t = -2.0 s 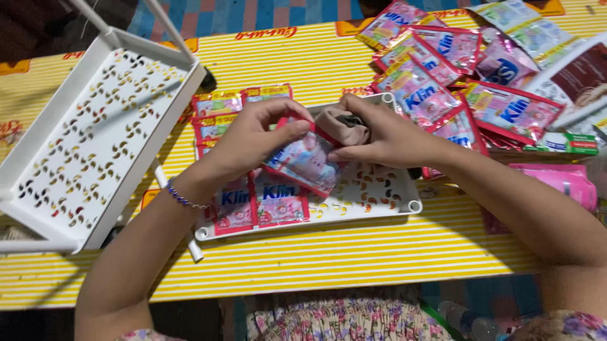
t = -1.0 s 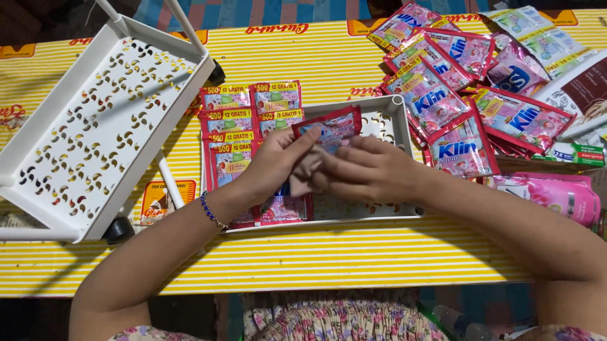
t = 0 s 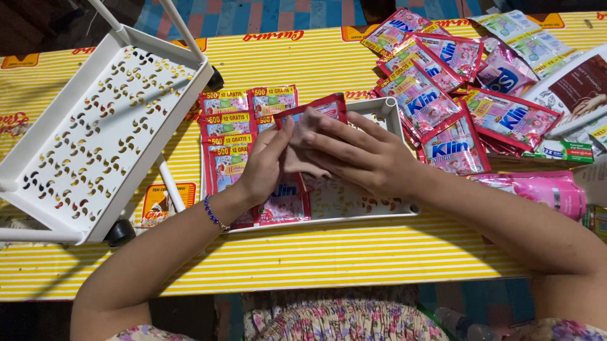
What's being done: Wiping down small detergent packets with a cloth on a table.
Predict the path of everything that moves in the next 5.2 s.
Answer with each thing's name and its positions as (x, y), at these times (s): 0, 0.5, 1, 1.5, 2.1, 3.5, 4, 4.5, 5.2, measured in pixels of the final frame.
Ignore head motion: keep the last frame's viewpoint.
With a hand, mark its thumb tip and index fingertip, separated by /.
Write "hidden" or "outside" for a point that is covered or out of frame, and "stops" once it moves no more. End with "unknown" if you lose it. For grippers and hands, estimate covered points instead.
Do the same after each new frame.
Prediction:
pink Klin detergent packet: (315, 118) (319, 128) (316, 140) (324, 136) (315, 128) (329, 136) (327, 122) (325, 146) (343, 132)
beige wiping cloth: (308, 147) (305, 163) (300, 180) (305, 173) (308, 137) (303, 179) (314, 146) (342, 107) (381, 118)
left hand: (284, 116)/(319, 131) (288, 122)/(317, 135) (287, 118)/(317, 129) (291, 122)/(314, 146) (285, 123)/(315, 135) (306, 140)/(324, 140) (302, 137)/(324, 133) (316, 153)/(325, 127) (326, 160)/(315, 105)
right hand: (330, 179)/(322, 172) (330, 188)/(311, 179) (330, 203)/(300, 195) (330, 194)/(311, 187) (327, 173)/(307, 157) (323, 199)/(306, 191) (331, 177)/(306, 163) (350, 130)/(345, 108) (355, 129)/(362, 105)

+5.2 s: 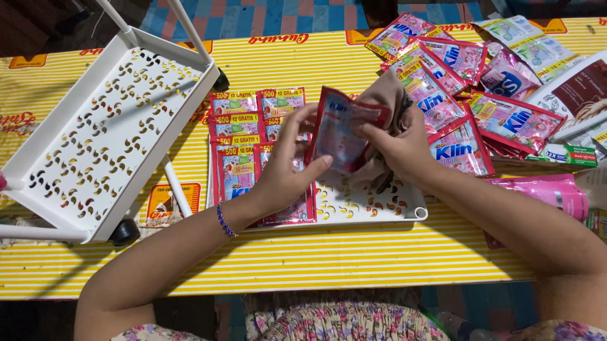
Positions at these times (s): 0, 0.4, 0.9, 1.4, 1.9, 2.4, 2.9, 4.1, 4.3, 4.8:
pink Klin detergent packet: (346, 133) (336, 160) (315, 142) (332, 134) (333, 131) (329, 131) (333, 133) (329, 126) (324, 144) (324, 142)
beige wiping cloth: (384, 118) (373, 140) (397, 114) (302, 187) (299, 177) (299, 179) (301, 174) (306, 166) (323, 114) (321, 116)
left hand: (330, 160)/(318, 106) (348, 198)/(339, 111) (304, 137)/(320, 100) (297, 134)/(340, 152) (288, 131)/(336, 161) (299, 134)/(341, 143) (301, 143)/(326, 154) (294, 141)/(322, 153) (299, 126)/(335, 118) (293, 125)/(328, 117)
right hand: (358, 130)/(366, 106) (351, 171)/(352, 131) (384, 133)/(382, 140) (339, 195)/(304, 195) (326, 196)/(296, 201) (329, 198)/(300, 196) (328, 196)/(298, 193) (328, 188)/(305, 186) (334, 160)/(306, 148) (331, 169)/(307, 158)

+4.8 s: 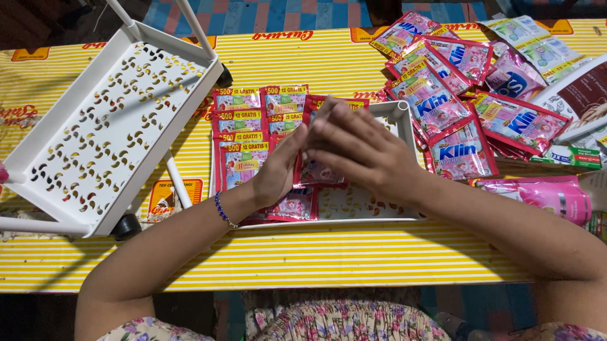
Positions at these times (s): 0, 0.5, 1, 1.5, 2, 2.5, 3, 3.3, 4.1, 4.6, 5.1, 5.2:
pink Klin detergent packet: (328, 142) (330, 137) (332, 130) (331, 122) (329, 123) (331, 132) (332, 125) (334, 126) (332, 125) (315, 129) (358, 104) (353, 109)
beige wiping cloth: (325, 116) (325, 120) (321, 132) (316, 146) (313, 156) (306, 166) (317, 151) (315, 154) (326, 129) (363, 129) (375, 157) (372, 152)
left hand: (297, 124)/(333, 117) (297, 124)/(334, 115) (300, 124)/(335, 128) (291, 122)/(328, 128) (293, 121)/(326, 128) (298, 117)/(332, 121) (306, 128)/(330, 125) (303, 132)/(317, 133) (299, 123)/(328, 119) (304, 135)/(313, 121) (330, 155)/(302, 93) (338, 164)/(313, 96)
right hand: (334, 169)/(311, 157) (337, 166)/(308, 154) (332, 175)/(306, 164) (333, 178)/(305, 170) (333, 182)/(310, 177) (333, 195)/(315, 191) (333, 184)/(308, 179) (332, 185)/(309, 177) (333, 168)/(308, 155) (368, 122)/(352, 91) (362, 129)/(367, 100) (357, 135)/(364, 105)

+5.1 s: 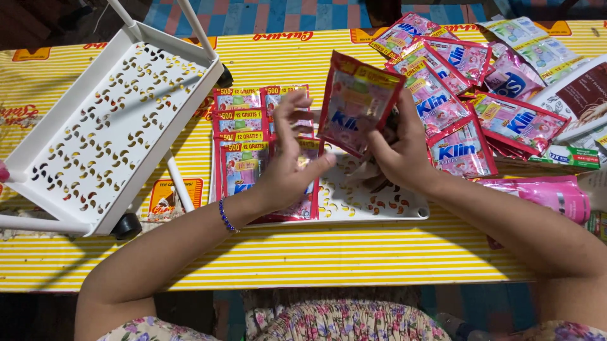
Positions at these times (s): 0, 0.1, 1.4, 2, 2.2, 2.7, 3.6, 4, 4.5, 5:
pink Klin detergent packet: (358, 104) (353, 109) (332, 128) (329, 120) (333, 122) (327, 122) (328, 125) (328, 118) (331, 118) (326, 116)
beige wiping cloth: (375, 156) (372, 151) (334, 128) (319, 141) (316, 155) (318, 156) (318, 161) (319, 140) (322, 134) (312, 142)
left hand: (330, 154)/(302, 93) (338, 163)/(313, 96) (299, 126)/(327, 124) (300, 130)/(322, 124) (303, 134)/(325, 126) (300, 133)/(322, 132) (300, 127)/(324, 132) (299, 127)/(322, 128) (304, 128)/(329, 127) (297, 124)/(322, 128)
right hand: (362, 129)/(367, 100) (357, 135)/(364, 105) (335, 171)/(310, 161) (332, 180)/(304, 166) (333, 191)/(316, 184) (338, 191)/(322, 186) (334, 193)/(314, 187) (333, 176)/(309, 169) (336, 171)/(313, 160) (332, 180)/(307, 170)

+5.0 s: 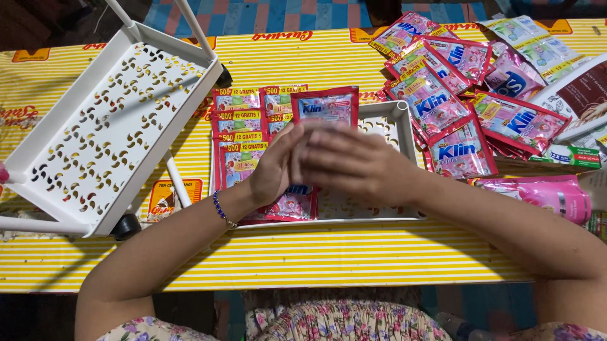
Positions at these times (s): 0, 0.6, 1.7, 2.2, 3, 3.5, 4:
pink Klin detergent packet: (324, 116) (318, 137) (323, 118) (322, 135) (325, 138) (328, 138) (321, 131)
beige wiping cloth: (311, 142) (358, 144) (325, 142) (342, 161) (325, 131) (332, 132) (338, 115)
left hand: (295, 124)/(321, 128) (315, 142)/(321, 117) (307, 152)/(313, 93) (306, 134)/(323, 118) (298, 124)/(331, 143) (302, 129)/(333, 144) (297, 123)/(334, 130)
right hand: (331, 180)/(306, 170) (362, 126)/(349, 91) (342, 183)/(328, 180) (352, 177)/(355, 169) (332, 179)/(317, 171) (326, 186)/(307, 165) (336, 171)/(317, 153)

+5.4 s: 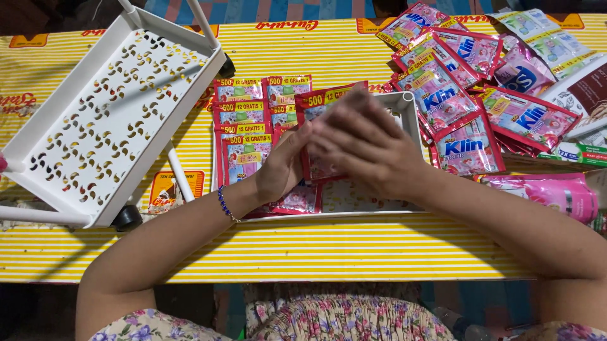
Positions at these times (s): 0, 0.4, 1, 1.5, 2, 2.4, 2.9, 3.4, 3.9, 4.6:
pink Klin detergent packet: (330, 131) (330, 130) (333, 145) (333, 164) (334, 149) (335, 130) (340, 128) (332, 158) (297, 171) (295, 133)
beige wiping cloth: (343, 112) (343, 111) (354, 98) (363, 98) (398, 94) (363, 143) (359, 142) (375, 129) (346, 156) (338, 165)
left hand: (305, 122)/(339, 125) (303, 119)/(342, 115) (306, 121)/(343, 118) (321, 135)/(352, 124) (316, 140)/(322, 147) (298, 106)/(338, 96) (298, 116)/(344, 125) (333, 164)/(354, 141) (246, 75)/(262, 30) (286, 107)/(284, 98)
right hand: (341, 171)/(312, 152) (339, 168)/(307, 154) (343, 157)/(317, 136) (351, 144)/(338, 118) (394, 106)/(418, 61) (339, 191)/(311, 188) (336, 186)/(306, 183) (374, 136)/(369, 102) (347, 165)/(329, 146) (343, 173)/(323, 162)

